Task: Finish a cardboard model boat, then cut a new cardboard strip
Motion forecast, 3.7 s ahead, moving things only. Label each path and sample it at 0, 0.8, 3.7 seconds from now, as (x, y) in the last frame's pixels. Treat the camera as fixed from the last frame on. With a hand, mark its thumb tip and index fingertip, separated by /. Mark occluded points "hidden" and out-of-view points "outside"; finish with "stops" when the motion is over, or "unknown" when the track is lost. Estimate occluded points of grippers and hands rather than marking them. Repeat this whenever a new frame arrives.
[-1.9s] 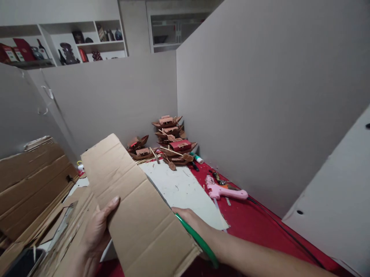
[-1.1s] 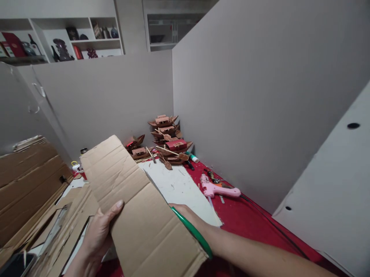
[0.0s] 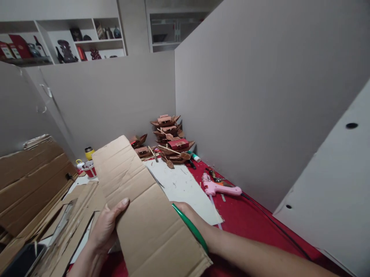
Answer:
large creased cardboard sheet: (147, 208) (110, 205) (188, 188)
green and orange scissors: (178, 211) (178, 190) (232, 174)
left hand: (130, 201)/(130, 195) (97, 189)/(100, 184) outside/(151, 260)
right hand: (164, 220)/(160, 222) (171, 187)/(172, 201) (208, 181)/(207, 180)

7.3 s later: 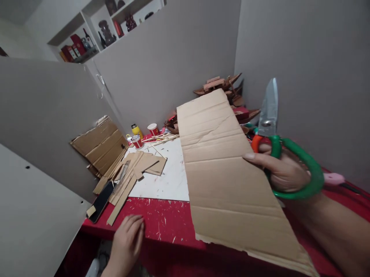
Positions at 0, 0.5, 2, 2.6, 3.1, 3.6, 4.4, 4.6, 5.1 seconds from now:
large creased cardboard sheet: (223, 168) (218, 163) hidden hidden (205, 182) (193, 171) (186, 180) (192, 184) (191, 190)
green and orange scissors: (272, 145) (271, 143) hidden hidden (247, 153) (233, 158) (223, 158) (223, 159) (216, 165)
left hand: (140, 229)/(145, 223) (157, 178)/(157, 173) (176, 228)/(173, 204) (129, 242)/(125, 227) (154, 185)/(156, 176) (172, 155)/(172, 152) (165, 158)/(164, 154) (171, 159)/(168, 154) (161, 157)/(160, 152)

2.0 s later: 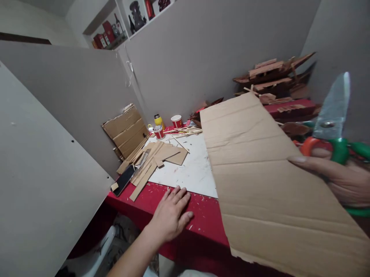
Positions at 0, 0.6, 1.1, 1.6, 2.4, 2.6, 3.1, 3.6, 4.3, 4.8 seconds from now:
large creased cardboard sheet: hidden hidden (238, 177) (223, 164) (211, 172) (218, 178) (215, 183) (223, 190) (223, 190) (235, 191)
green and orange scissors: hidden hidden (309, 151) (282, 156) (267, 155) (267, 155) (255, 161) (260, 161) (257, 162) (265, 158)
left hand: (193, 215)/(192, 193) (147, 216)/(143, 203) (177, 171)/(179, 163) (200, 145)/(200, 142) (191, 148)/(189, 143) (197, 150)/(194, 145) (187, 145)/(185, 142) (192, 147)/(189, 141) (193, 148)/(191, 144) (201, 151)/(200, 150)

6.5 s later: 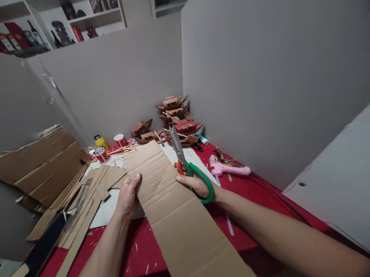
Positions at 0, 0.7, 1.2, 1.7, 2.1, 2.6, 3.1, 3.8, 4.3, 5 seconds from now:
large creased cardboard sheet: (171, 202) (177, 185) (174, 185) (116, 160) (129, 167) (114, 167) (127, 161) (74, 156) (79, 154) (80, 154)
green and orange scissors: (186, 165) (209, 152) (204, 157) (177, 177) (170, 208) (182, 165) (196, 160) (176, 184) (177, 186) (176, 188)
left hand: (143, 175)/(145, 173) (145, 180)/(142, 176) (154, 183)/(159, 181) (105, 169)/(106, 167) (115, 168)/(114, 166) (101, 168)/(100, 165) (139, 181)/(137, 171) (101, 177)/(92, 166) (107, 179)/(100, 168) (107, 180)/(97, 166)
right hand: (175, 177)/(175, 176) (190, 157)/(191, 159) (186, 165)/(185, 166) (172, 184)/(179, 186) (168, 210)/(160, 195) (171, 176)/(173, 178) (181, 166)/(184, 167) (173, 197)/(172, 192) (171, 196)/(176, 193) (171, 198)/(176, 197)

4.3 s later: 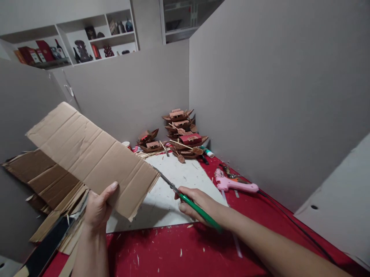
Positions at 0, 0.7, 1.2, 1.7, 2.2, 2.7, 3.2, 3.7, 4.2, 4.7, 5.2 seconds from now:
large creased cardboard sheet: (92, 158) (93, 158) (95, 159) (104, 163) (88, 169) (77, 168) (74, 170) (66, 171) (76, 165) (80, 165) (87, 167)
green and orange scissors: (183, 197) (182, 199) (183, 200) (182, 200) (175, 192) (165, 176) (176, 180) stops
left hand: (116, 183)/(109, 173) (116, 185)/(106, 171) (117, 184)/(109, 169) (118, 185)/(111, 171) (101, 178)/(96, 173) (101, 179)/(97, 173) (97, 180)/(94, 175) (100, 179)/(95, 177) (111, 179)/(103, 171) (111, 178)/(103, 172) (114, 178)/(107, 172)
right hand: (176, 207)/(181, 204) (177, 209)/(181, 209) (174, 206)/(185, 211) (173, 203)/(186, 211) (181, 197)/(184, 198) (164, 178)/(164, 175) (139, 183)/(136, 179) outside/(115, 241) (189, 267)/(186, 229) outside outside/(149, 255)

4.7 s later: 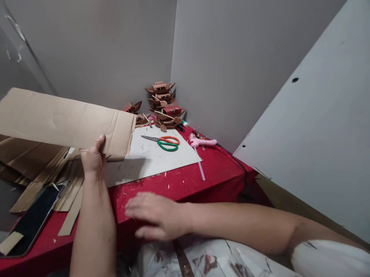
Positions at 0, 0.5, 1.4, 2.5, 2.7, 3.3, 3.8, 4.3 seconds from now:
large creased cardboard sheet: (68, 122) (76, 125) (86, 126) (142, 126) (143, 125) (141, 127) (146, 130) (200, 68)
left hand: (105, 136)/(95, 131) (108, 137)/(99, 132) (112, 137)/(106, 135) (157, 151)/(154, 144) (158, 151)/(155, 144) (153, 148)/(149, 140) (152, 150)/(147, 141) (145, 135)/(140, 134)
right hand: (138, 239)/(126, 216) (154, 212)/(147, 192) (131, 243)/(123, 226) (173, 174)/(177, 184) (173, 174)/(177, 184) (175, 175)/(177, 184) (180, 145)/(178, 133) (205, 106)/(195, 110)

